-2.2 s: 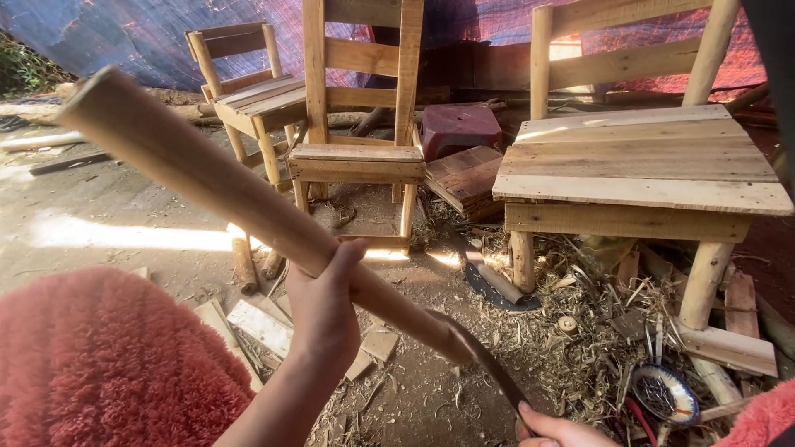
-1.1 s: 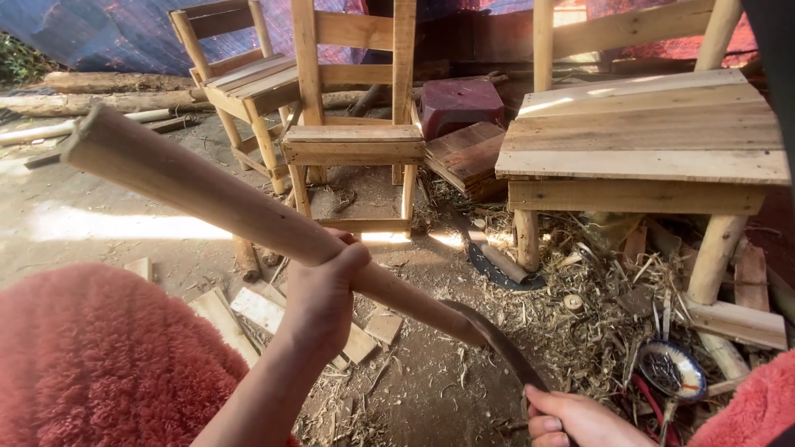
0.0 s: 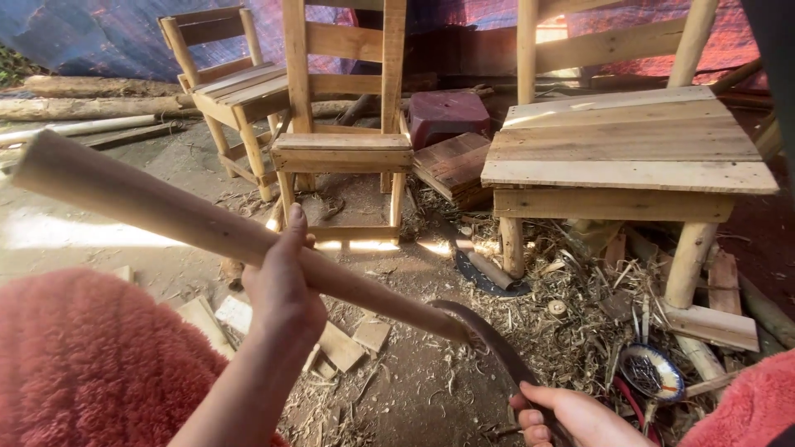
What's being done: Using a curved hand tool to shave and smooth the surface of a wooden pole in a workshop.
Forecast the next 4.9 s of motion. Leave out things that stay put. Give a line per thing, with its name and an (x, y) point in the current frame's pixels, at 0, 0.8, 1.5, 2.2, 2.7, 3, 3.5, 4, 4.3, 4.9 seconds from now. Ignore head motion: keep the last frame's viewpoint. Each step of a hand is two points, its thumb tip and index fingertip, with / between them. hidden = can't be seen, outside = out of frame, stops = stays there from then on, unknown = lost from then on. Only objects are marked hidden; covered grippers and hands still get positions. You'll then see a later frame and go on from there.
long peeled wooden pole: (255, 245) (270, 243) (287, 226) (290, 227) (292, 218) (297, 215) (288, 222) (302, 219) stops
curved dark billhook knife: (502, 349) (490, 354) (491, 356) (498, 362) (467, 336) (484, 352) (490, 354) (507, 371) (504, 368) (482, 354)
left hand: (300, 212)/(292, 233) (356, 264)/(335, 250) (381, 266)/(357, 246) (380, 271)/(359, 246) (388, 273)/(366, 247) (388, 270)/(370, 245) (380, 272)/(356, 249) (398, 289)/(381, 270) (401, 300)/(384, 277) (401, 296)/(384, 276)
right hand: (521, 385)/(518, 403) (513, 392)/(505, 364) (518, 398)/(506, 370) (528, 405)/(514, 381) (509, 397)/(490, 362) (517, 403)/(500, 372) (520, 406)/(502, 371) (533, 410)/(522, 392) (529, 409)/(519, 385) (518, 409)/(498, 377)

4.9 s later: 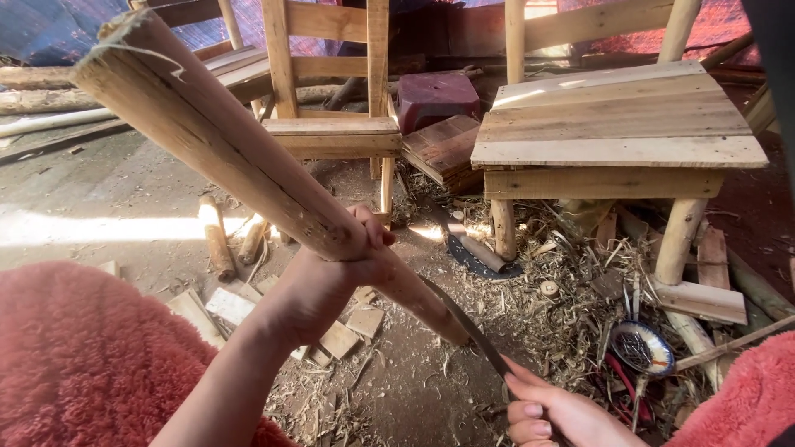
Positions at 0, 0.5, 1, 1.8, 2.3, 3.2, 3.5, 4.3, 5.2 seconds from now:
long peeled wooden pole: (286, 199) (292, 198) (288, 203) (288, 198) (280, 186) (337, 171) (334, 168) (340, 177) (309, 188)
curved dark billhook knife: (476, 333) (490, 348) (485, 339) (476, 338) (456, 309) (478, 306) (469, 263) (458, 297) (471, 281)
left hand: (392, 275)/(374, 254) (395, 282)/(381, 258) (396, 282)/(376, 262) (390, 278)/(371, 255) (366, 228)/(350, 222) (406, 241)/(379, 206) (399, 232)/(360, 208) (374, 201)/(341, 181) (347, 207)/(336, 200)
right hand: (512, 384)/(492, 354) (520, 383)/(502, 361) (518, 383)/(499, 356) (508, 378)/(487, 353) (494, 362)/(473, 328) (511, 357)/(490, 315) (509, 326)/(483, 268) (481, 351)/(481, 372) (500, 332)/(493, 355)

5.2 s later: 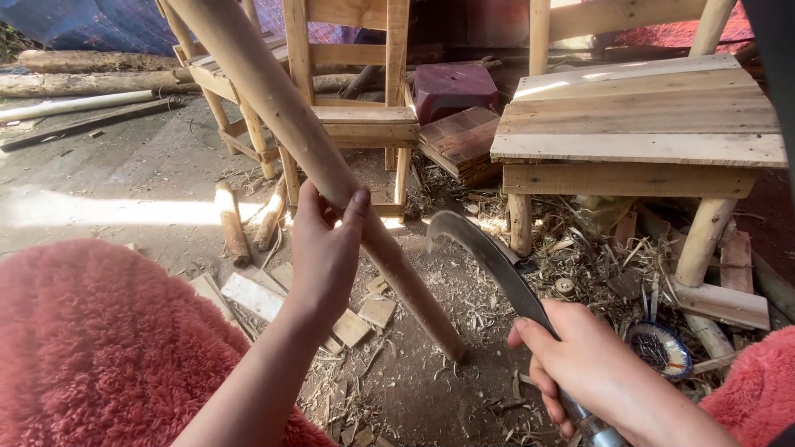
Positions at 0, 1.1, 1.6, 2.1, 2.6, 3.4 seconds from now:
long peeled wooden pole: (329, 174) (290, 208) (323, 194) (420, 194) (394, 193) (383, 199)
curved dark billhook knife: (501, 269) (499, 347) (475, 355) stops
left hand: (367, 194)/(356, 186) (228, 181)/(300, 176) (279, 167)/(330, 150) (287, 41)/outside outside (450, 262)/(446, 258)
right hand: (518, 325)/(511, 348) (498, 386)/(498, 377) (450, 365)/(463, 283) (442, 326)/(448, 299) (439, 334)/(443, 295) (469, 380)/(504, 313)

